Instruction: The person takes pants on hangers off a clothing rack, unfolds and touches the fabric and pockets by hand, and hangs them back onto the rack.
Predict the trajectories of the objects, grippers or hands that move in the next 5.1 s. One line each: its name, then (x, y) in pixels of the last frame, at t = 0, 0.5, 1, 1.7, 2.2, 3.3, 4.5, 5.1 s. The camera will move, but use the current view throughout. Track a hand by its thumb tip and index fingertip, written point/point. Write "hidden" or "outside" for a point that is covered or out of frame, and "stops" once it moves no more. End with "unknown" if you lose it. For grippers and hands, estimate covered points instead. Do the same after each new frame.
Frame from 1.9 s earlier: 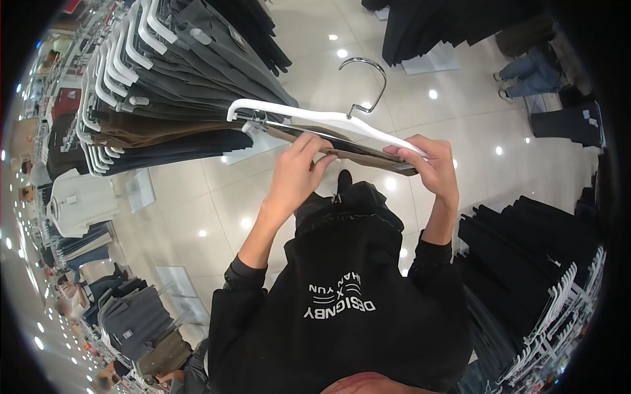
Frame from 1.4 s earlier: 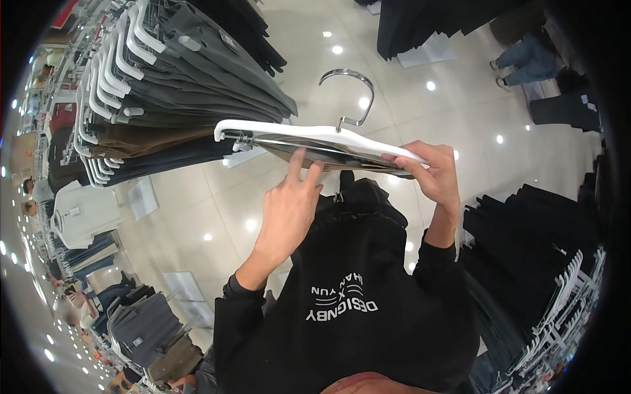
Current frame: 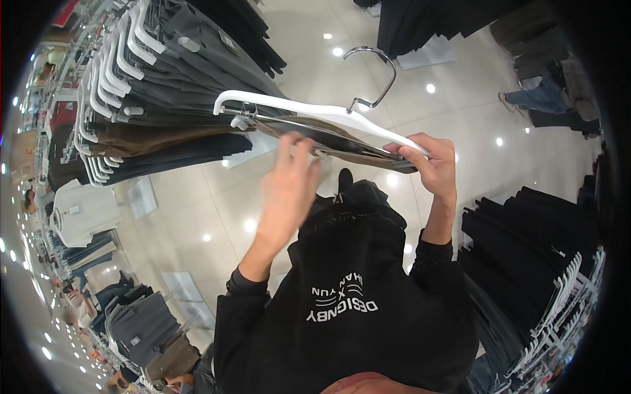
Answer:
brown pants on white hanger: (340, 148) (335, 157) (337, 143) (365, 114) (364, 116) (322, 127) (329, 126) (419, 119)
left hand: (318, 163)/(313, 146) (295, 135)/(297, 136) (283, 142)/(264, 134) (279, 139)/(289, 159) (306, 140)/(311, 143) (381, 168)/(382, 162) (378, 189)/(370, 187) (291, 158)/(300, 161)
right hand: (399, 147)/(393, 144) (410, 145)/(402, 147) (443, 141)/(432, 140) (485, 111)/(472, 111) (467, 120)/(453, 119) (386, 132)/(376, 142) (380, 139)/(376, 144) (455, 107)/(447, 111)

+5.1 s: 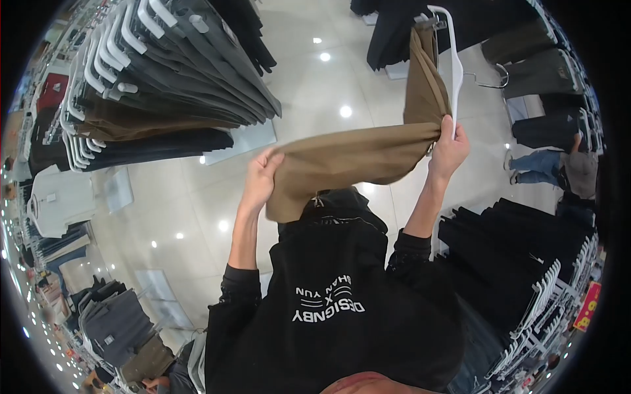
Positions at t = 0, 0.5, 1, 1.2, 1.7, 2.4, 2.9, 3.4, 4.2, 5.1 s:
brown pants on white hanger: (414, 123) (406, 124) (399, 114) (393, 115) (388, 118) (387, 116) (427, 110) (393, 90) (293, 167) (127, 203)
left hand: (285, 152)/(292, 156) (266, 127)/(290, 133) (254, 123)/(274, 124) (264, 123)/(283, 123) (254, 127)/(274, 131) (254, 131)/(275, 135) (300, 187)/(293, 184) (278, 180)/(278, 176) (257, 189)/(255, 190) (113, 215)/(106, 199)
right hand: (448, 115)/(440, 118) (441, 120)/(432, 123) (436, 110)/(428, 116) (430, 109)/(421, 114) (430, 118)/(421, 121) (432, 116)/(422, 118) (461, 124)/(453, 123) (467, 133)/(453, 144) (363, 167)/(358, 172) (175, 231)/(175, 221)

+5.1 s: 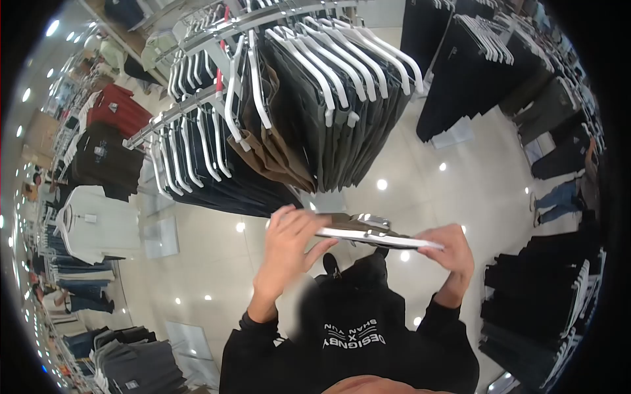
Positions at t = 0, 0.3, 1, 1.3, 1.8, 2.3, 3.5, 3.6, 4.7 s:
brown pants on white hanger: (355, 227) (347, 252) (293, 203) (285, 209) (306, 162) (301, 170) (315, 138) (317, 139) (334, 138)
left hand: (329, 239)/(326, 220) (305, 284)/(308, 281) (313, 199)/(311, 180) (305, 105)/(310, 107) (288, 64)/(295, 72) (302, 103)/(304, 99) (285, 53)/(290, 62) (291, 60)/(296, 69) (321, 64)/(303, 75)
right hand: (416, 248)/(416, 240) (379, 207)/(377, 200) (335, 122)/(332, 109) (335, 124)/(331, 109) (323, 130)/(325, 112) (317, 102)/(310, 91) (319, 93)/(318, 89) (320, 94)/(318, 90) (338, 74)/(347, 78)

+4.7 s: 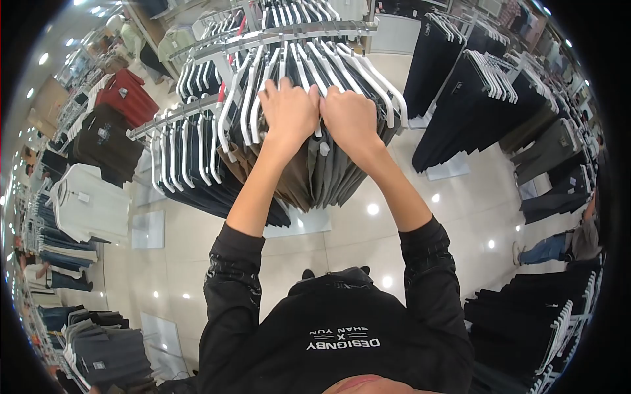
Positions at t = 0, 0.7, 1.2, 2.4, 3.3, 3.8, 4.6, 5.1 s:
brown pants on white hanger: (297, 167) (295, 181) stops
olive green pants on white hanger: (321, 153) (321, 153) (303, 154) (300, 221) (357, 257) (410, 240) (439, 198) (419, 199)
left hand: (313, 91)/(297, 99) (288, 92)/(286, 93) (299, 83)/(289, 85) (233, 238)/(237, 241) (319, 208)/(309, 191) (435, 243)/(433, 222) (449, 181)/(444, 183) (400, 160)/(397, 173)
right hand: (327, 102)/(336, 107) (337, 103)/(336, 106) (338, 104)/(338, 106) (332, 131)/(345, 107) (432, 275)/(428, 269) (453, 270)/(454, 262) (445, 210)/(449, 194) (455, 228)/(444, 229)

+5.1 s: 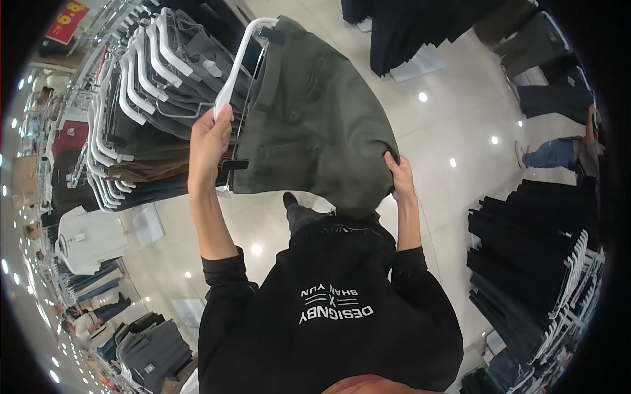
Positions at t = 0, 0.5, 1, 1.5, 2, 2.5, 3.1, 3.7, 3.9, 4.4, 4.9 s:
olive green pants on white hanger: (311, 128) (337, 150) (337, 166) (339, 147) (288, 141) (281, 138) (344, 148) (303, 161) (310, 164) (314, 159) (306, 164)
left hand: (227, 105)/(232, 121) (256, 140)/(260, 156) (263, 154)/(266, 167) (331, 169)/(314, 177) (285, 146)/(276, 151) (272, 139)/(263, 150) (347, 189)/(333, 156) (282, 156)/(279, 147) (284, 156)/(283, 151) (287, 165)/(285, 163) (278, 162)/(277, 158)
right hand: (387, 151)/(375, 154) (418, 171)/(391, 161) (412, 175)/(396, 168) (318, 203)/(316, 194) (329, 212)/(339, 203) (390, 189)/(389, 181) (340, 186)/(336, 176) (403, 205)/(399, 196) (430, 179)/(418, 173) (456, 152)/(444, 133) (459, 162)/(442, 148)

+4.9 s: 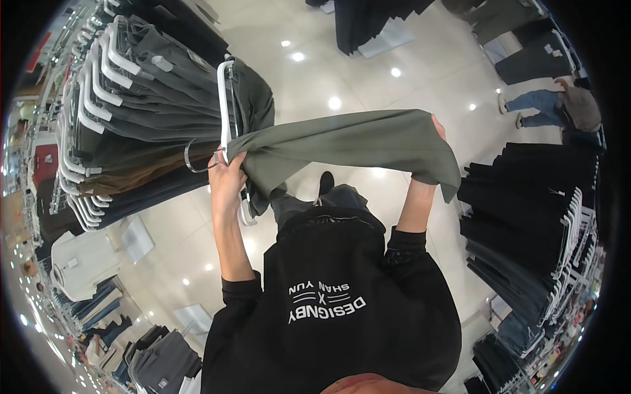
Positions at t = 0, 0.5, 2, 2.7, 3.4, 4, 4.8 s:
olive green pants on white hanger: (271, 146) (280, 149) (268, 148) (256, 155) (273, 150) (264, 150) (285, 152)
left hand: (243, 148)/(241, 145) (247, 156)/(247, 153) (223, 155)/(237, 147) (239, 161)/(235, 148) (263, 156)/(260, 145) (243, 154)/(240, 143) (247, 168)/(250, 154)
right hand: (437, 123)/(417, 111) (454, 140)/(428, 130) (442, 143)/(450, 163) (391, 167)/(385, 153) (314, 161)/(314, 161) (376, 151)/(364, 147) (411, 121)/(408, 99)

